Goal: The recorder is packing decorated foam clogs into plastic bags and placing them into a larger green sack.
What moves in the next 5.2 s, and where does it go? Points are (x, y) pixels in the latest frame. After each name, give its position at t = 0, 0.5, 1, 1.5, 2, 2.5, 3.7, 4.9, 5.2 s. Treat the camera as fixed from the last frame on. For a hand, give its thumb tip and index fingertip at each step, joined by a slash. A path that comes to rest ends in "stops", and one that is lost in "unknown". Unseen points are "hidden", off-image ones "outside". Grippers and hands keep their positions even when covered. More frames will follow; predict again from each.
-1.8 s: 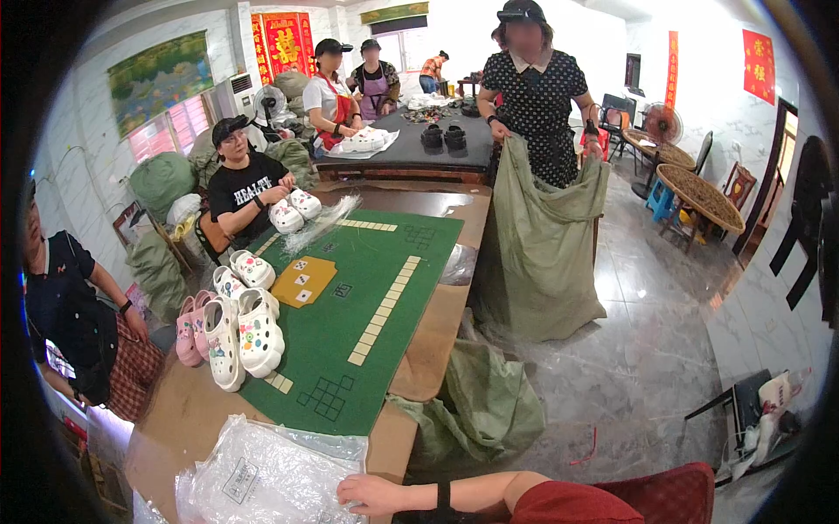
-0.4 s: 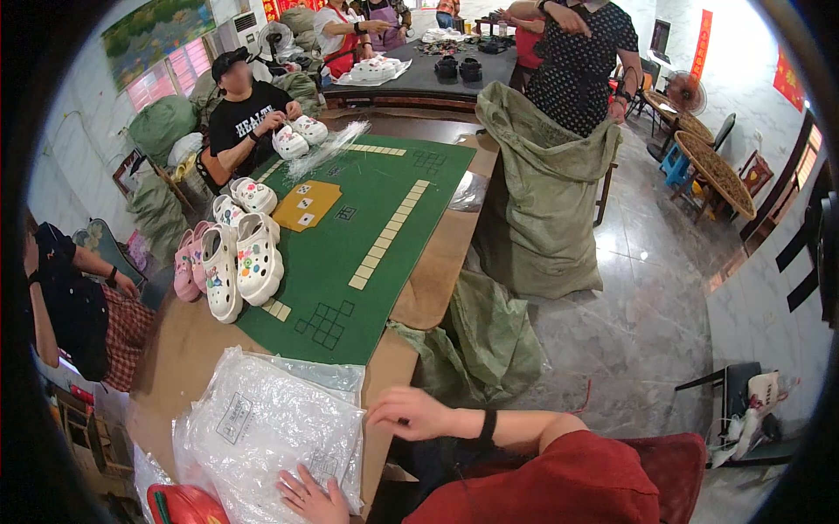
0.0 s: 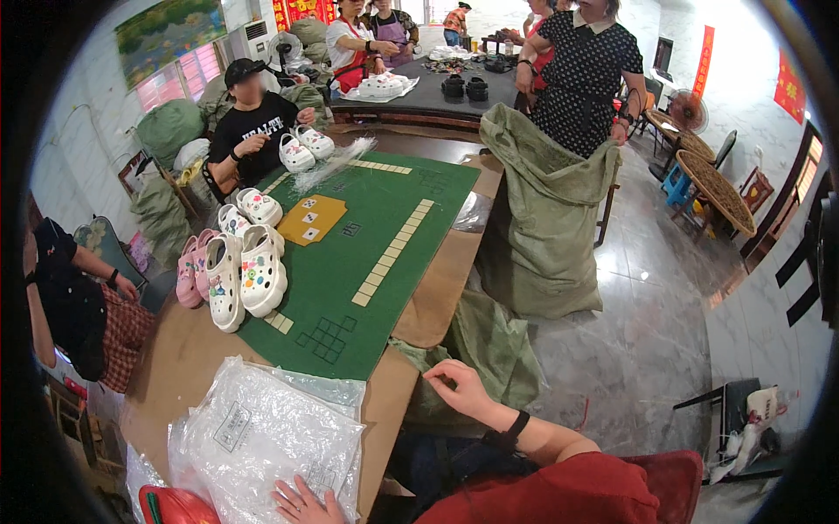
stack of clear plastic bags: (273, 443) (273, 443) (273, 443) (273, 443) (277, 450) (277, 462) (269, 448) (312, 387) (292, 365)
empty green woven sack: (482, 356) (482, 356) (482, 356) (482, 356) (482, 356) (482, 356) (482, 356) (494, 367) (489, 379)
left hand: (330, 495)/(295, 478) (330, 497)/(297, 482) (330, 491)/(295, 476) (340, 483)/(303, 471) (319, 494)/(275, 495) (337, 507)/(296, 513) outside (322, 420)/(315, 418) (284, 407)/(268, 388)
right hand: (433, 381)/(430, 377) (443, 371)/(440, 365) (492, 316)/(497, 297) (472, 222)/(476, 211) (321, 394)/(327, 343) (323, 447)/(319, 433) (317, 430)/(318, 387) (430, 372)/(429, 349) (462, 364)/(458, 355)

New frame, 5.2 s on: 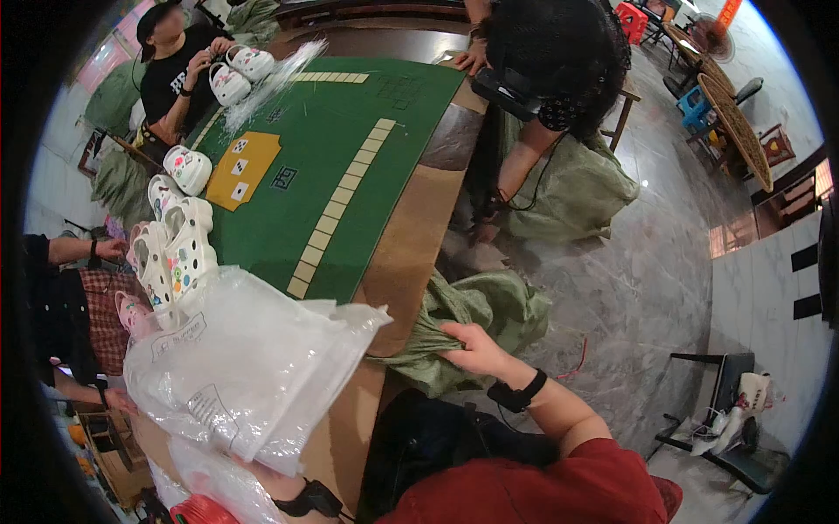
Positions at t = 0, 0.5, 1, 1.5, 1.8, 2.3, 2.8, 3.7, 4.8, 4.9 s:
stack of clear plastic bags: (249, 367) (279, 321) (289, 344) (293, 351) (284, 359) (283, 321) (294, 276) (358, 166) (356, 176) (356, 176)
empty green woven sack: (478, 325) (582, 310) (511, 319) (539, 344) (606, 347) (683, 325) (661, 284) (503, 127) (497, 250) (521, 245)
left hand: (244, 443)/(227, 416) (295, 372)/(276, 359) (310, 399)/(313, 396) (318, 397)/(317, 399) (312, 400)/(303, 403) (322, 387)/(319, 371) (321, 307)/(328, 304) (390, 230)/(370, 238) (575, 522)/outside outside
right hand: (439, 353)/(434, 339) (680, 269)/(681, 259) (506, 311)/(530, 290) (592, 374)/(604, 369) (681, 333)/(687, 330) (766, 301)/(768, 302) (692, 333)/(692, 329) (550, 204)/(525, 182) (435, 213)/(411, 180) (435, 212)/(412, 177)

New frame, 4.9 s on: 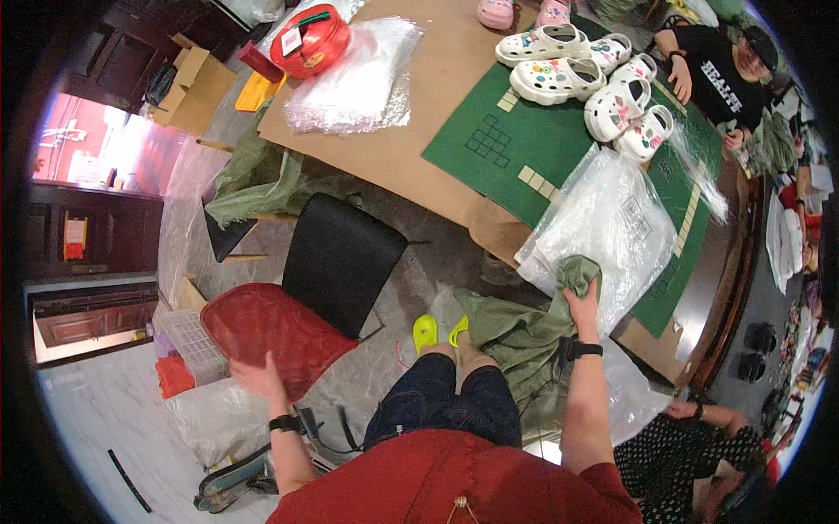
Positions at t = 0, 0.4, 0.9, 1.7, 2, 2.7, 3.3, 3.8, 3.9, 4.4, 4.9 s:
empty green woven sack: (524, 343) (528, 344) (479, 358) (446, 322) (465, 284) (410, 230) (391, 125) (411, 138) (399, 133) (388, 106) (408, 130)
bagged white clogs with dark insoles: (498, 269) (498, 269) (498, 269) hidden hidden hidden hidden hidden hidden hidden (487, 310)
left hand: (265, 354)/(231, 360) (256, 366)/(256, 355) (268, 373)/(269, 364) (432, 347)/(446, 326) (473, 290)/(475, 268) (397, 237)/(394, 208) (427, 141)/(391, 90) (446, 182)/(436, 145) (430, 178)/(423, 141) (413, 165)/(411, 135) (432, 167)/(434, 127)
right hand: (564, 288)/(595, 276) (575, 312)/(605, 296) (479, 382)/(495, 371) (456, 420)/(519, 350) (488, 339)/(497, 312) (457, 301)/(478, 283) (430, 335)/(436, 330) (527, 284)/(527, 280) (519, 271)/(518, 267) (510, 275)/(507, 271) (500, 331)/(497, 328)

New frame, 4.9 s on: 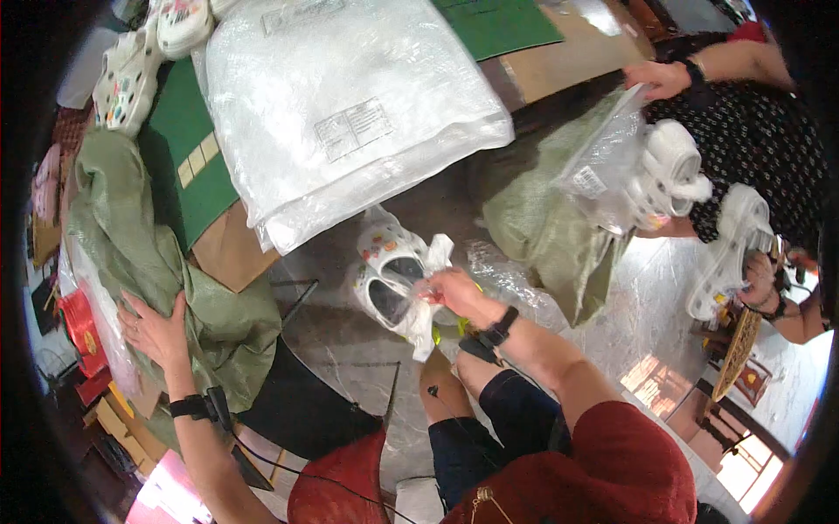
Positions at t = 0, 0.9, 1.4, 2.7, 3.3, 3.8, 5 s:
large filled green sack: (551, 216) (567, 181) (550, 192) stops
bagged white clogs with dark insoles: (397, 278) (622, 297) (634, 306) hidden hidden hidden hidden
bagged yellow-green clogs: hidden hidden hidden hidden (389, 147) (389, 147) (371, 172)
left hand: (171, 296)/(120, 289) (546, 276)/(514, 240) (495, 237)/(493, 228) (635, 332)/(633, 274) (480, 398)/(470, 381) (428, 403)/(417, 390) (380, 253)/(362, 238)
right hand: (430, 279)/(424, 280) (654, 352)/(651, 350) (675, 361)/(673, 352) (591, 314)/(598, 280) (509, 339)/(512, 322) (452, 276)/(451, 264) (387, 182)/(379, 174)

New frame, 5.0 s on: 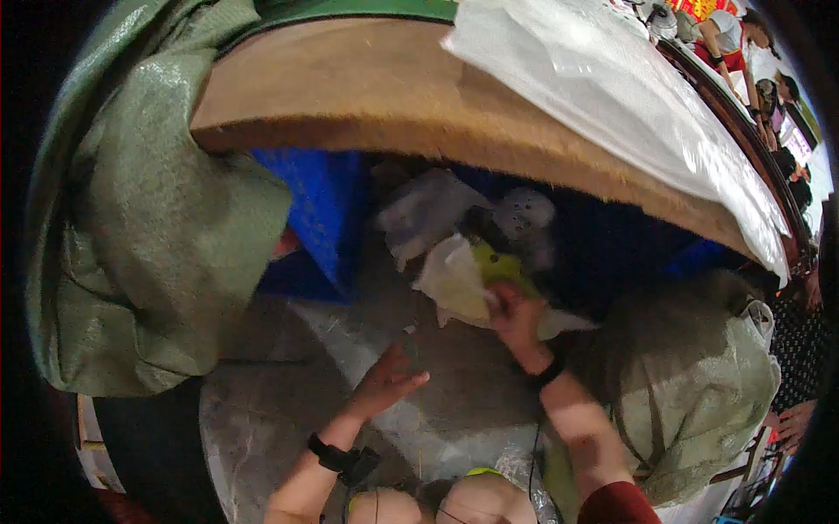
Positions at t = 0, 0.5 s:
bagged yellow-green clogs: (482, 279) (378, 380)
left hand: (424, 382)/(409, 350) (326, 380)/(326, 372)
right hand: (490, 305)/(488, 289) (438, 328)/(435, 307)

